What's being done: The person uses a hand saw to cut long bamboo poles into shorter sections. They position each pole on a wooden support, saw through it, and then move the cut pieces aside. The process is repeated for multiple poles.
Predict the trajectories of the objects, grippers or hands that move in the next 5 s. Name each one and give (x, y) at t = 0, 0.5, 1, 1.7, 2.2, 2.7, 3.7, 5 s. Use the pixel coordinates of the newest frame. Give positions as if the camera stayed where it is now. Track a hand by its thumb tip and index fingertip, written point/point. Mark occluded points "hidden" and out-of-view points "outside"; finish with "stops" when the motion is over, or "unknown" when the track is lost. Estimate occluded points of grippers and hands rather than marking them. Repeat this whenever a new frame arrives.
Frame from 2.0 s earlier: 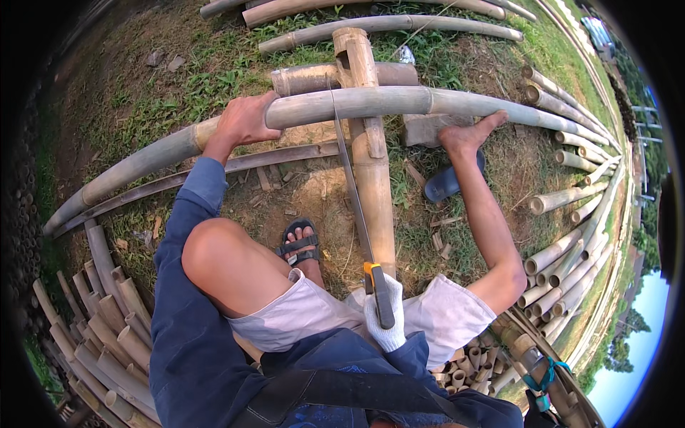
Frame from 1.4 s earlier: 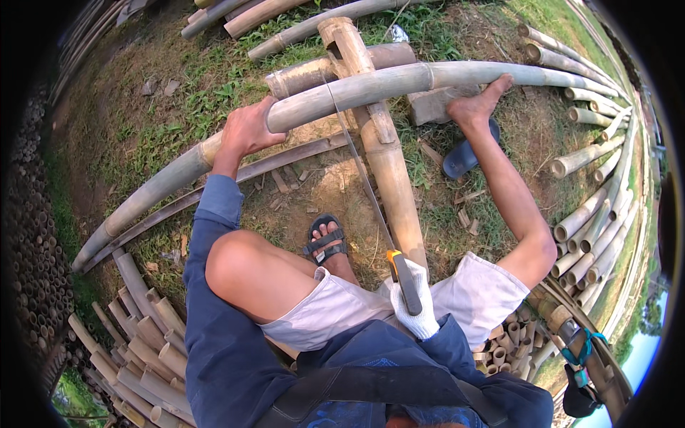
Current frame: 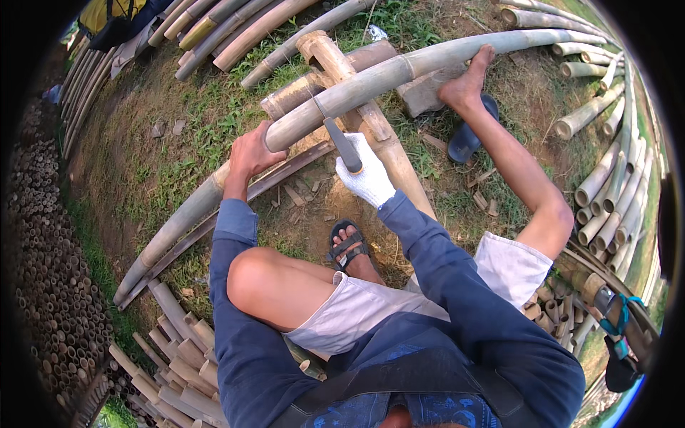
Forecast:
hand saw with yellow and black handle: (330, 126) (352, 161) (332, 146) (337, 151) stops
long bamboo pole: (369, 83) (367, 83) (474, 47) (474, 47) (474, 47) (474, 47) hidden (463, 43)
cut bamboo section: hidden hidden (205, 228) (228, 257) (282, 232) (178, 258) outside hidden
left hand: (281, 153)/(269, 124) (281, 155)/(268, 126) (282, 199)/(275, 167) (295, 227)/(262, 207) (200, 258)/(210, 243) (148, 309)/(146, 287) outside (292, 133)/(285, 98)
right hand: (338, 161)/(344, 138) (363, 198)/(367, 171) (362, 213)/(361, 190) (350, 202)/(359, 172) (498, 132)/(491, 127) (491, 80)/(475, 73) outside/(175, 426) (452, 203)/(451, 193)

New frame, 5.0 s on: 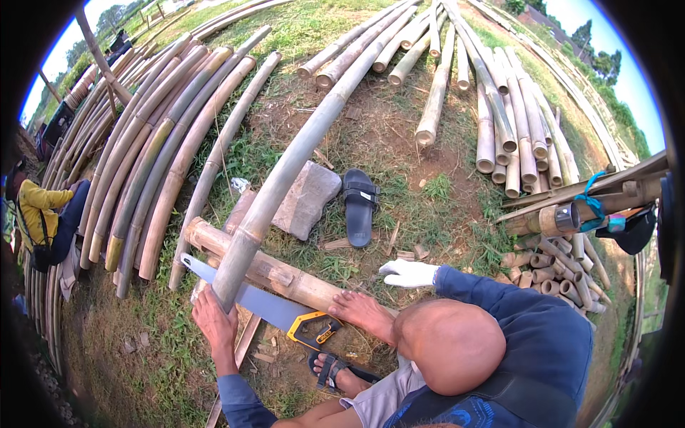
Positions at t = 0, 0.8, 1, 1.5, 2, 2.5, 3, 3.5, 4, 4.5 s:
hand saw with yellow and black handle: (273, 310) (273, 310) (273, 310) (265, 306) (270, 313) (270, 316) (299, 280) (363, 220) (376, 244) (376, 244)
long bamboo pole: (294, 160) (258, 237) (246, 258) (232, 290) (211, 409) stops
split bamboo measuring strip: (242, 348) (242, 348) (242, 348) (242, 348) (242, 348) (230, 395) (227, 388) (230, 397) (240, 419) outside
left hand: (230, 310)/(207, 287) (240, 334)/(206, 309) (246, 311)/(219, 287) (216, 399)/(195, 377) (253, 379)/(234, 384) (233, 362)/(237, 367) (218, 382)/(221, 377) (219, 400)/(223, 397) (224, 420)/(226, 419) outside/(225, 423)
right hand: (386, 281)/(382, 270) (339, 308)/(339, 290) (325, 339)/(309, 322) (302, 332)/(290, 311) (295, 315)/(288, 295) (290, 306)/(290, 308) (320, 259)/(323, 267) (387, 210)/(384, 207) (374, 209)/(359, 201) (312, 354)/(281, 354)

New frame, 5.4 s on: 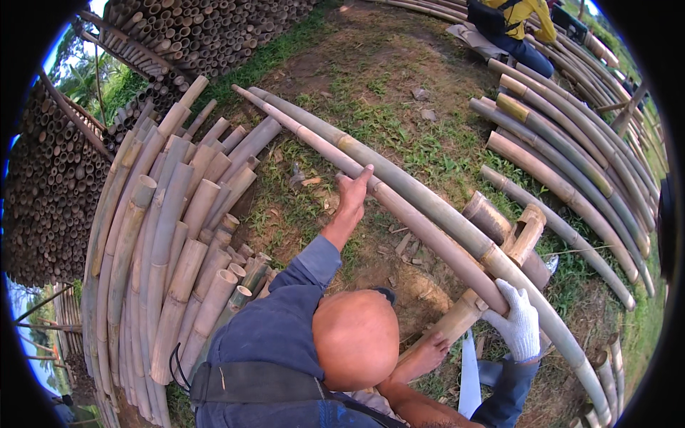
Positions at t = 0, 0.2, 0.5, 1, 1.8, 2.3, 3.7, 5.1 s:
hand saw with yellow and black handle: (470, 380) (470, 380) (470, 380) (470, 380) (470, 380) (470, 380) (463, 396) (471, 413)
long bamboo pole: (444, 214) (444, 214) (444, 214) (444, 214) (444, 214) (444, 214) (539, 300) (470, 239)
split bamboo measuring strip: (369, 184) (394, 183) (424, 193) (476, 214) (412, 176) (433, 192) (430, 197) (372, 151)
left hand: (375, 165)/(367, 167) (401, 177)/(390, 176) (424, 192)/(401, 182) (451, 214)/(457, 189) (422, 194)/(428, 175) (434, 213)/(448, 190) (421, 209)/(447, 188) (456, 242)/(478, 220)
right hand: (489, 319)/(506, 285) (514, 328)/(530, 297) (530, 324)/(544, 305) (534, 321)/(548, 308) (534, 296)/(547, 278) (527, 308)/(540, 291) outside (442, 345)/(450, 344)

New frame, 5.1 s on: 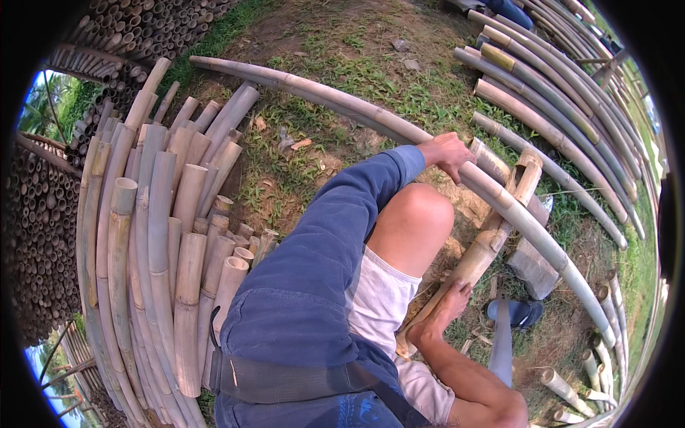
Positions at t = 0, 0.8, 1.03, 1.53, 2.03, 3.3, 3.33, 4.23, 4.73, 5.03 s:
hand saw with yellow and black handle: (501, 348) (559, 268) (521, 235) (487, 258) (501, 243) (462, 286) (471, 276) (518, 222) (528, 206) (449, 282)
long bamboo pole: (482, 184) (520, 210) (530, 215) (539, 223) (541, 228) (529, 212) (528, 213) (528, 220) (535, 225) (529, 217)
split bamboo measuring strip: (359, 107) (427, 135) (440, 141) (455, 150) (456, 149) (447, 113) stops
left hand: (454, 186)/(471, 163) (449, 184)/(464, 161) (444, 181)/(459, 158) (443, 182)/(458, 157) (445, 177)/(461, 152) (452, 188)/(464, 167) (452, 187)/(465, 166) (454, 183)/(468, 162) (452, 178)/(466, 157) (449, 179)/(463, 159)
right hand: (459, 288)/(464, 286) (540, 324)/(546, 316) (488, 273)/(506, 270) (454, 304)/(478, 293) (469, 269)/(487, 261) (432, 326)/(460, 317) (437, 321)/(465, 312) (483, 237)/(505, 230) (493, 217)/(513, 215) (417, 336)/(445, 327)

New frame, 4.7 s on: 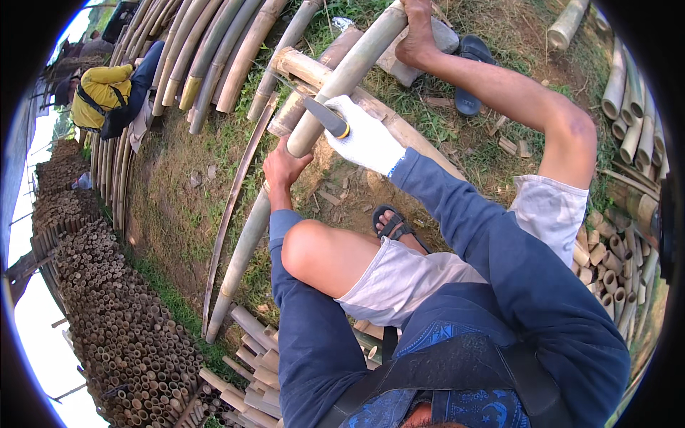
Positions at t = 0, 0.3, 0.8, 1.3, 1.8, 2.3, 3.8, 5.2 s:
hand saw with yellow and black handle: (310, 105) (408, 190) (387, 165) (357, 133) (327, 111) (325, 109) (435, 206) (340, 115)
long bamboo pole: (334, 91) (327, 107) (319, 112) (327, 105) (321, 110) (322, 116) (325, 104) (328, 102)
right hand: (334, 139)/(332, 111) (452, 253)/(450, 220) (427, 213)/(421, 181) (387, 174)/(383, 144) (353, 148)/(348, 119) (348, 137)/(341, 111) (469, 253)/(464, 226) (363, 148)/(357, 121)

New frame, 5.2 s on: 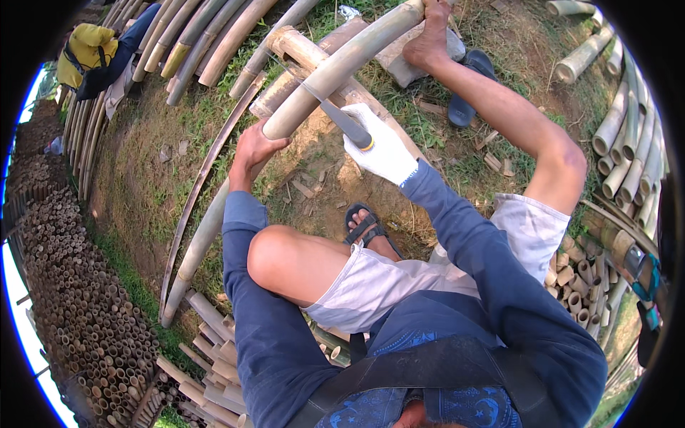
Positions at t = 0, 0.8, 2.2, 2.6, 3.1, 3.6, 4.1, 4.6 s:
hand saw with yellow and black handle: (326, 107) (333, 153) (382, 165) (379, 165) (341, 129) (354, 160) (287, 210) (287, 210)
long bamboo pole: (312, 92) (308, 92) (309, 94) (309, 91) (306, 91) (395, 25) stops
cut bamboo section: hidden hidden hidden hidden hidden (233, 224) (246, 269) (259, 257)
left hand: (288, 142)/(274, 121) (279, 148)/(266, 126) (282, 149)/(269, 127) (279, 150)/(268, 130) (273, 147)/(262, 127) (289, 185)/(277, 156) (314, 213)/(284, 201) (239, 262)/(247, 242)
right hand: (346, 144)/(344, 116) (379, 180)/(375, 151) (416, 219)/(414, 188) (416, 222)/(412, 195) (366, 176)/(363, 148) (394, 234)/(384, 206) (341, 158)/(341, 139) (468, 63)/(452, 63)

